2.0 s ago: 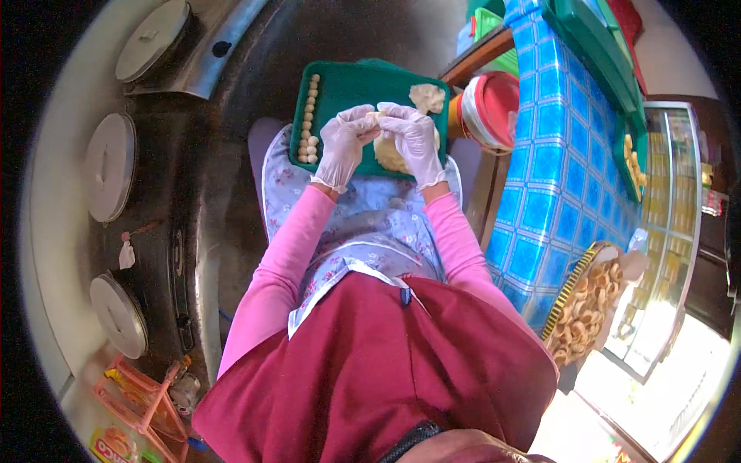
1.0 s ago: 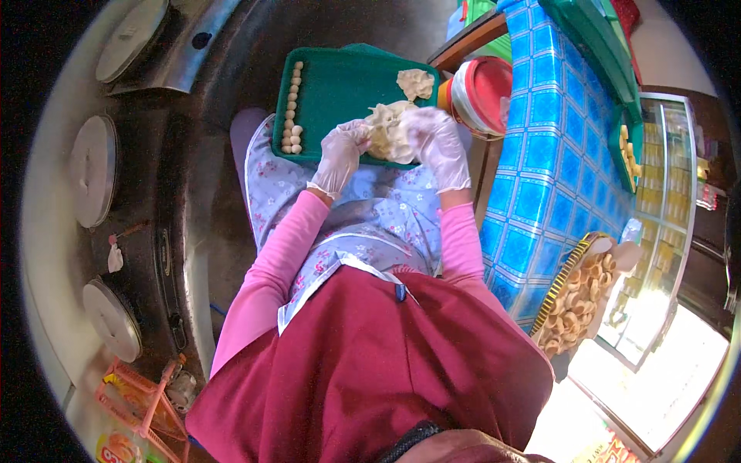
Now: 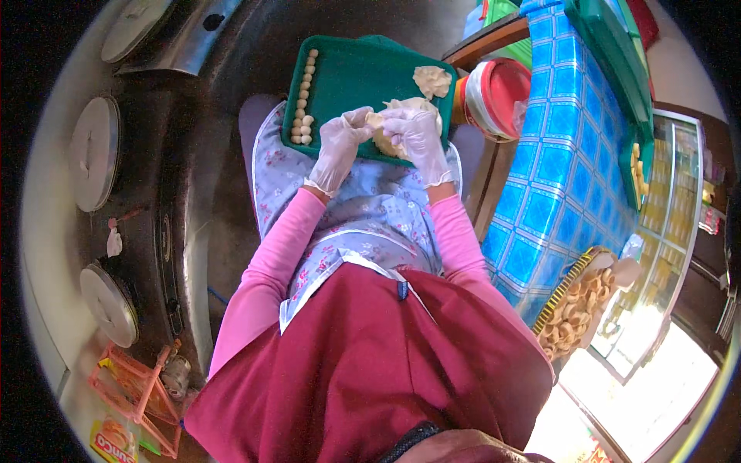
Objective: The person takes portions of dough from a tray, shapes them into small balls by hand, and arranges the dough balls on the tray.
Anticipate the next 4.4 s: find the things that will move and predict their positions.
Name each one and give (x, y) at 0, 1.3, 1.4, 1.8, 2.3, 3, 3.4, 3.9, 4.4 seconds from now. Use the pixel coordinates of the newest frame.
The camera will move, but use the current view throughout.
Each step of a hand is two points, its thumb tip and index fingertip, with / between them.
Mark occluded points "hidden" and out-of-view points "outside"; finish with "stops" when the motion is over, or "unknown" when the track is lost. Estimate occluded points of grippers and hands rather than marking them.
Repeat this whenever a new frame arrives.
small dough ball: (374, 119) (372, 128) (377, 128) (370, 128) (331, 113) (310, 110) stops
left hand: (373, 124)/(371, 109) (361, 123)/(365, 116) (369, 121)/(373, 119) (364, 124)/(364, 111) (275, 117)/(274, 107) (371, 129)/(376, 125) (410, 118)/(420, 113) (396, 114)/(407, 108) (358, 107)/(365, 99)
right hand: (386, 125)/(383, 121) (385, 119)/(380, 115) (383, 125)/(378, 119) (376, 122)/(372, 117) (338, 105)/(332, 99) (396, 115)/(395, 113) (409, 126)/(413, 129) (410, 127)/(406, 121) (424, 85)/(427, 87)

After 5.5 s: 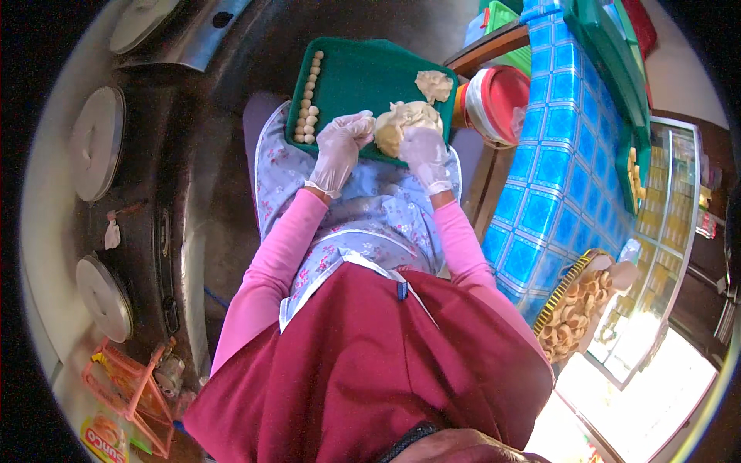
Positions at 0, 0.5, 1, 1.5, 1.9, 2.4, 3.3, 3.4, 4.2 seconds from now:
small dough ball: (369, 118) (390, 120) (375, 122) (378, 123) (374, 129) (371, 131) (322, 100) (309, 103) (313, 100)
left hand: (373, 114)/(376, 111) (384, 118)/(387, 109) (380, 122)/(381, 111) (376, 123)/(374, 113) (375, 134)/(367, 118) (367, 130)/(372, 130) (296, 126)/(290, 110) (274, 128)/(267, 116) (406, 117)/(417, 116)
right hand: (413, 139)/(413, 136) (404, 117)/(401, 114) (390, 119)/(385, 117) (385, 131)/(383, 123) (384, 124)/(383, 118) (376, 128)/(374, 124) (329, 90)/(327, 91) (319, 93)/(319, 92) (410, 116)/(416, 116)

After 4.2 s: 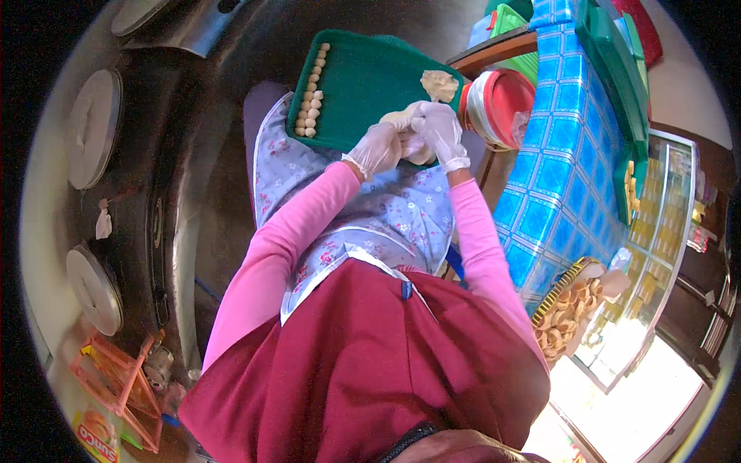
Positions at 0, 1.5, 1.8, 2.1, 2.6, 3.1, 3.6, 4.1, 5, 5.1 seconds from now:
small dough ball: hidden (387, 111) (384, 116) (394, 120) (382, 116) (395, 118) (390, 122) (388, 125) (374, 113) (370, 113)
left hand: (411, 116)/(421, 116) (381, 108)/(386, 100) (376, 113)/(380, 108) (388, 113)/(394, 107) (375, 112)/(380, 110) (384, 113)/(386, 109) (391, 123)/(393, 111) (384, 123)/(389, 117) (374, 125)/(374, 101) (362, 127)/(359, 95)
right hand: (414, 116)/(420, 116) (436, 91)/(439, 92) (408, 107)/(402, 101) (399, 117)/(397, 107) (406, 143)/(412, 142) (421, 122)/(414, 117) (400, 117)/(396, 116) (393, 127)/(395, 125) (374, 115)/(370, 106) (366, 105)/(361, 99)

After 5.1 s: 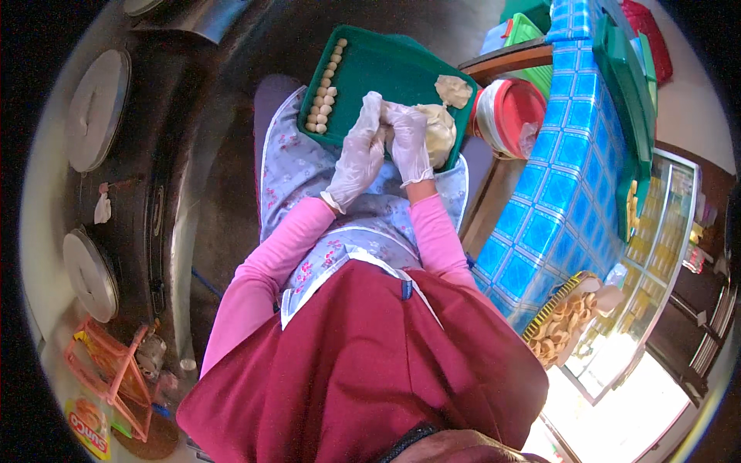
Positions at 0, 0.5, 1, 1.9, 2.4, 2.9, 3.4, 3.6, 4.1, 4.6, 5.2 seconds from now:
small dough ball: (383, 113) (338, 82) stops
small dough ball: hidden hidden hidden hidden hidden (405, 121) (401, 107) (406, 110) (405, 118) (390, 117) (392, 107)
left hand: (375, 127)/(374, 94) (268, 99)/(315, 83) (322, 82)/(362, 76) (400, 130)/(405, 131) (416, 136)/(419, 127) (396, 109)/(405, 103) (392, 101)/(396, 94) (398, 105)/(400, 100) (398, 109)/(401, 105) (384, 110)/(386, 104) (388, 103)/(390, 98)
right hand: (380, 105)/(375, 98) (343, 74)/(342, 70) (351, 119)/(350, 115) (419, 114)/(417, 114) (436, 157)/(429, 154) (459, 96)/(454, 94) (445, 86)/(449, 92) (425, 109)/(419, 105) (427, 113)/(422, 113) (437, 117)/(433, 114) (446, 95)/(448, 97)

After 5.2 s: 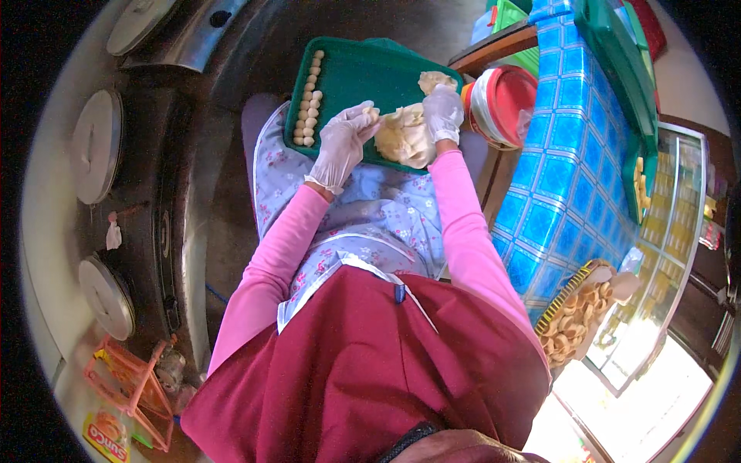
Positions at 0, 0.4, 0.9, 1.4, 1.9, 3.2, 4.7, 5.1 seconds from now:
small dough ball: (372, 112) (385, 117) (386, 126) (385, 125) (385, 129) (315, 85) stops
left hand: (367, 109)/(369, 103) (375, 111)/(378, 106) (383, 121)/(385, 115) (379, 123)/(380, 115) (375, 122)/(381, 116) (316, 123)/(313, 113) (405, 136)/(411, 131) (389, 113)/(394, 104)
right hand: (430, 92)/(432, 93) (397, 112)/(391, 109) (389, 121)/(384, 119) (391, 121)/(389, 121) (392, 127)/(387, 124) (328, 74)/(324, 78) (434, 131)/(432, 121) (442, 97)/(441, 94)

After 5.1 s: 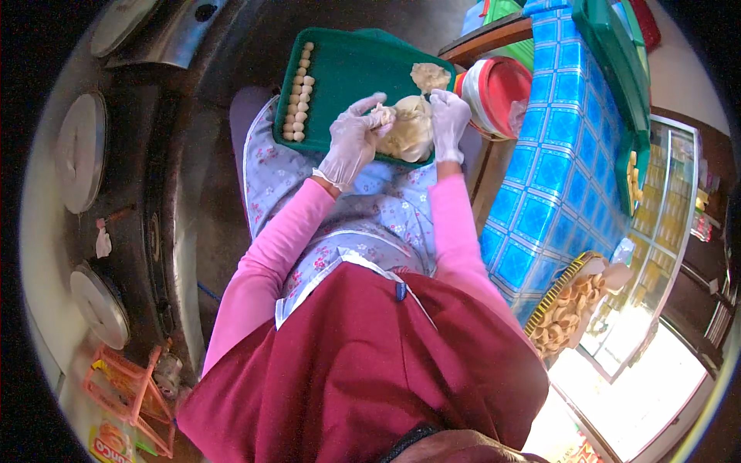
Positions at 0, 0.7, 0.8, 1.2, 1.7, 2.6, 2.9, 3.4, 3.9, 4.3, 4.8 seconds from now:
small dough ball: (384, 115) (371, 116) (382, 115) (379, 116) (372, 120) (364, 117) (373, 122) (371, 124) (376, 122) (371, 128) (358, 117)
left hand: (381, 107)/(385, 97) (364, 110)/(366, 100) (370, 108)/(372, 100) (373, 111)/(375, 103) (364, 110)/(370, 104) (357, 114)/(357, 109) (369, 119)/(373, 107) (368, 123)/(369, 115) (367, 115)/(368, 105) (369, 119)/(375, 114) (357, 134)/(333, 96)
right hand: (434, 89)/(432, 86) (402, 93)/(398, 91) (395, 106)/(391, 104) (384, 118)/(381, 112) (394, 135)/(398, 140) (391, 105)/(393, 110) (380, 119)/(378, 118) (377, 119)/(374, 117) (385, 116)/(386, 111) (378, 129)/(372, 121) (371, 110)/(364, 106)

